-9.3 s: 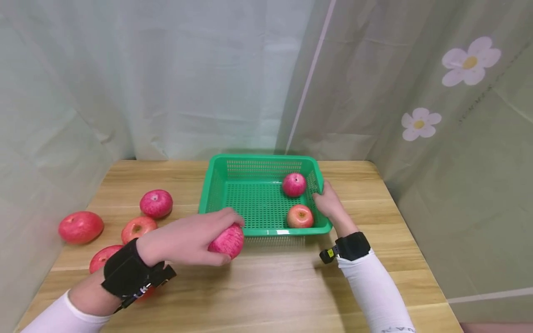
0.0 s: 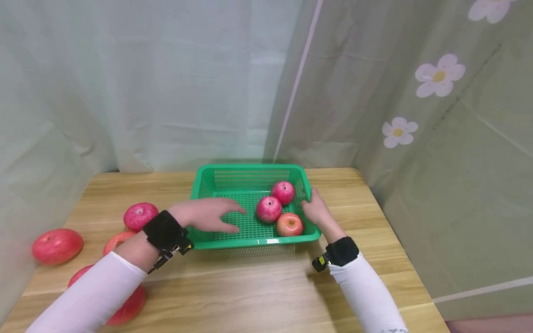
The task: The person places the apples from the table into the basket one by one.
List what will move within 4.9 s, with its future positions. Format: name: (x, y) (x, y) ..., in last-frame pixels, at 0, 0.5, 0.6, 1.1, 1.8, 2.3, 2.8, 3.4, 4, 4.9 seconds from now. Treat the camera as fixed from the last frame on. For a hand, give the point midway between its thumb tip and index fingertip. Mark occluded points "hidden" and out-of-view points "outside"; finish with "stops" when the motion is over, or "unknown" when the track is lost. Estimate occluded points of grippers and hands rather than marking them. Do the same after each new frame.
left hand: (233, 224) (231, 225) (229, 225) (207, 227) (163, 241) (152, 265) (140, 285) (135, 300) (137, 308) (141, 304)

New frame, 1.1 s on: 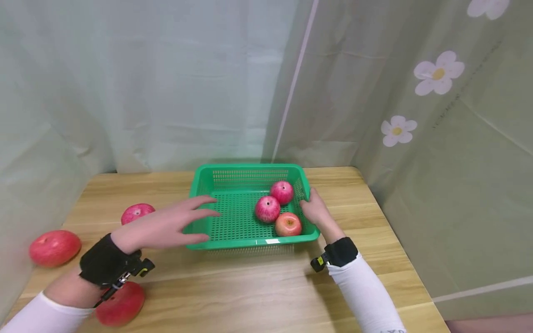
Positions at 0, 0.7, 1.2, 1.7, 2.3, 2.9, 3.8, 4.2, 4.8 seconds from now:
left hand: (205, 228) (160, 242) (149, 267) (137, 287) (132, 302) (135, 310) (138, 306) (136, 308) (139, 303)

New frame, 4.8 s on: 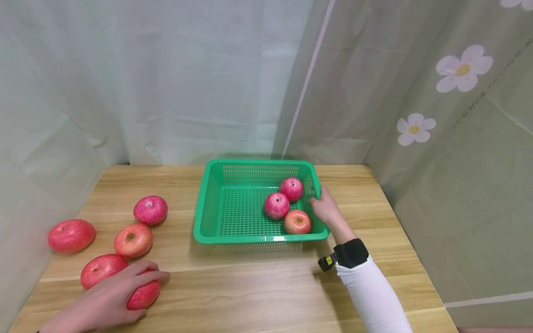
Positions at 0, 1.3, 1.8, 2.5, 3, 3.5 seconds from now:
red apple: (139, 290) (147, 273) (158, 261) (183, 231) (211, 217) hidden
left hand: (150, 294) (151, 278) (163, 266) (186, 238) (214, 230) unknown

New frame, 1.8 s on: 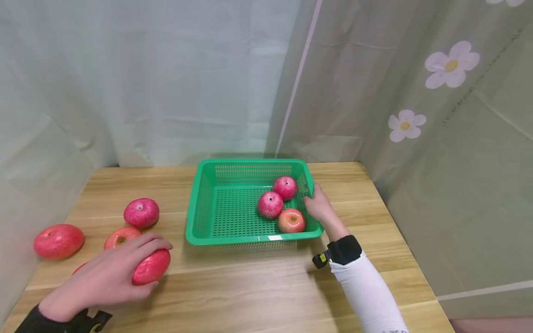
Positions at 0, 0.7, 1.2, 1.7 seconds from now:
red apple: (149, 265) (174, 233) (202, 218) hidden
left hand: (155, 269) (178, 240) (206, 231) unknown

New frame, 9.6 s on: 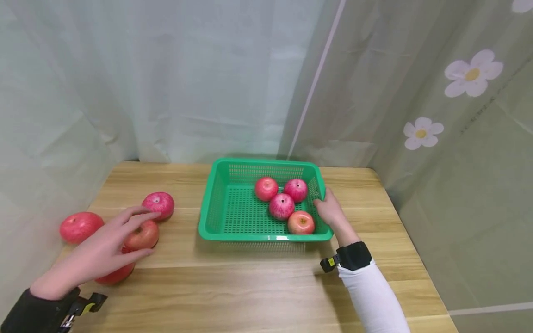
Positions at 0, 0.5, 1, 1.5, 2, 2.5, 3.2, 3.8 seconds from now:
left hand: (145, 238) (126, 262) (125, 269) (120, 271) (119, 270) (121, 271) (118, 276) (116, 280)

